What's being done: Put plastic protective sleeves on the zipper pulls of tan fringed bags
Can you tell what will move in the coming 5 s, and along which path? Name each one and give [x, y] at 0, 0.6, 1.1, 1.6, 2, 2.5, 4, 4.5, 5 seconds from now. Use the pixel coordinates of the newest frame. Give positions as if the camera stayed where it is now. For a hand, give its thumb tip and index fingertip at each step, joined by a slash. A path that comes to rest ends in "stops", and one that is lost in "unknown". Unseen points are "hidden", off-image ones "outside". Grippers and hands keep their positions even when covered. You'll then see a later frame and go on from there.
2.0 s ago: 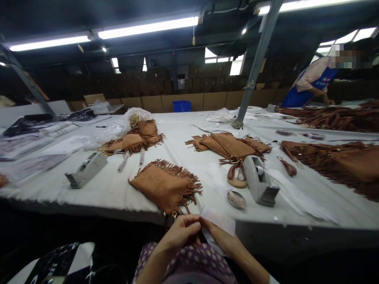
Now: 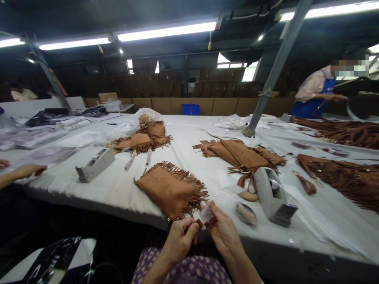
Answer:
long clear plastic sleeve: [207, 215] [206, 216] [202, 215] [201, 217] [201, 210] [200, 211] hidden hidden [164, 238]
left hand: [199, 222]/[198, 238] [199, 228]/[197, 207] [198, 224]/[198, 219] [197, 225]/[197, 221] [196, 225]/[199, 223] [197, 221]/[194, 220] unknown
right hand: [210, 202]/[208, 203] [209, 203]/[206, 206] [201, 204]/[199, 213] [202, 207]/[202, 220] [203, 204]/[200, 219] [199, 209]/[201, 222] unknown

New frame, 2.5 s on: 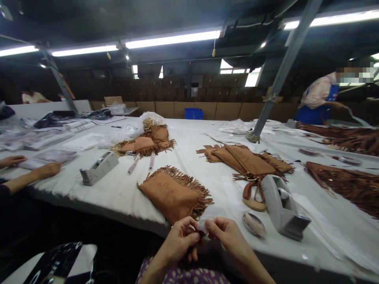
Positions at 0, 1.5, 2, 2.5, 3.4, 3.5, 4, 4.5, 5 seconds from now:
tan fringed bag: [172, 195] hidden hidden [174, 191] [173, 195] [172, 195] [170, 197] [175, 198] [183, 199]
long clear plastic sleeve: [206, 221] hidden hidden [167, 247] [151, 268] [150, 267] [152, 254] [144, 239] [154, 251]

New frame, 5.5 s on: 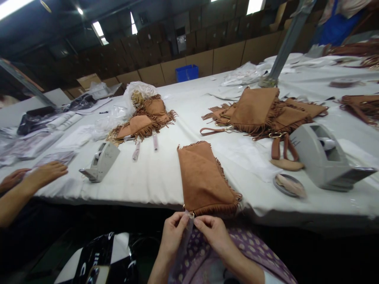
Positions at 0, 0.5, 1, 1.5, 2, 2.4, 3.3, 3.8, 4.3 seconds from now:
long clear plastic sleeve: [185, 238] [189, 230] [185, 238] [183, 240] [179, 243] [180, 236] [186, 217] [181, 226] [184, 223]
left hand: [188, 214]/[191, 217] [188, 209]/[190, 214] [181, 204]/[182, 210] [186, 214]/[190, 220] [183, 215]/[187, 226] [181, 212]/[187, 220] [183, 222]/[185, 208] [178, 243]/[180, 229] [182, 214]/[188, 222]
right hand: [194, 218]/[193, 225] [198, 211]/[195, 219] [185, 210]/[189, 220] [192, 202]/[192, 215] [182, 212]/[186, 227] [181, 211]/[185, 222] [184, 207]/[186, 215] [181, 207]/[190, 219] [183, 207]/[194, 219]

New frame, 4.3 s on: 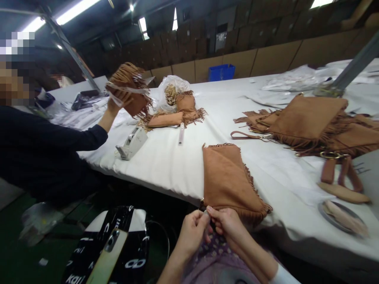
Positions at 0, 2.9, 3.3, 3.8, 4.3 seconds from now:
long clear plastic sleeve: [205, 219] [213, 215] [209, 217] [184, 241] [211, 220]
left hand: [205, 211]/[208, 220] [215, 218]/[214, 216] [210, 222]/[213, 216] [208, 221]/[208, 210] [209, 215]/[213, 219]

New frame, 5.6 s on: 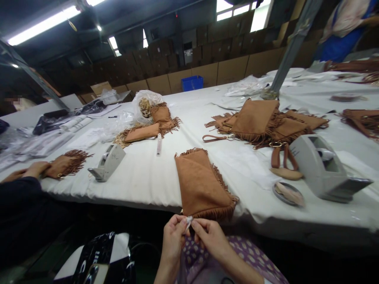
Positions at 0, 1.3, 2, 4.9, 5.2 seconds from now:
tan fringed bag: [203, 186] hidden [188, 183] hidden hidden
long clear plastic sleeve: [185, 241] hidden [208, 252] [219, 233] [219, 233]
small clear plastic sleeve: hidden hidden hidden [260, 167] [241, 157]
left hand: [187, 216]/[186, 222] [183, 236]/[182, 228] [195, 230]/[193, 229] unknown

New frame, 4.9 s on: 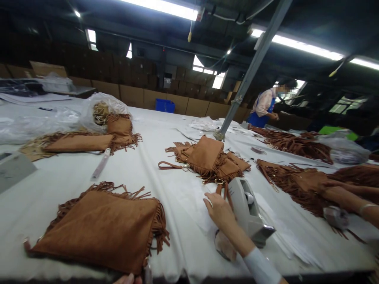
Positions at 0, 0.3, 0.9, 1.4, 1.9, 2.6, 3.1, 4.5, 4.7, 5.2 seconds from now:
tan fringed bag: hidden hidden hidden [107, 229] [107, 229] [107, 229] [107, 230] [98, 237] [100, 234] [102, 236]
small clear plastic sleeve: [201, 202] [188, 188] [198, 186] [200, 186] outside outside outside outside outside outside
right hand: [206, 199]/[204, 196] [192, 189]/[193, 194] [203, 184]/[202, 189] [207, 184]/[204, 186] [153, 279]/[151, 263] outside outside outside [123, 280]/outside outside

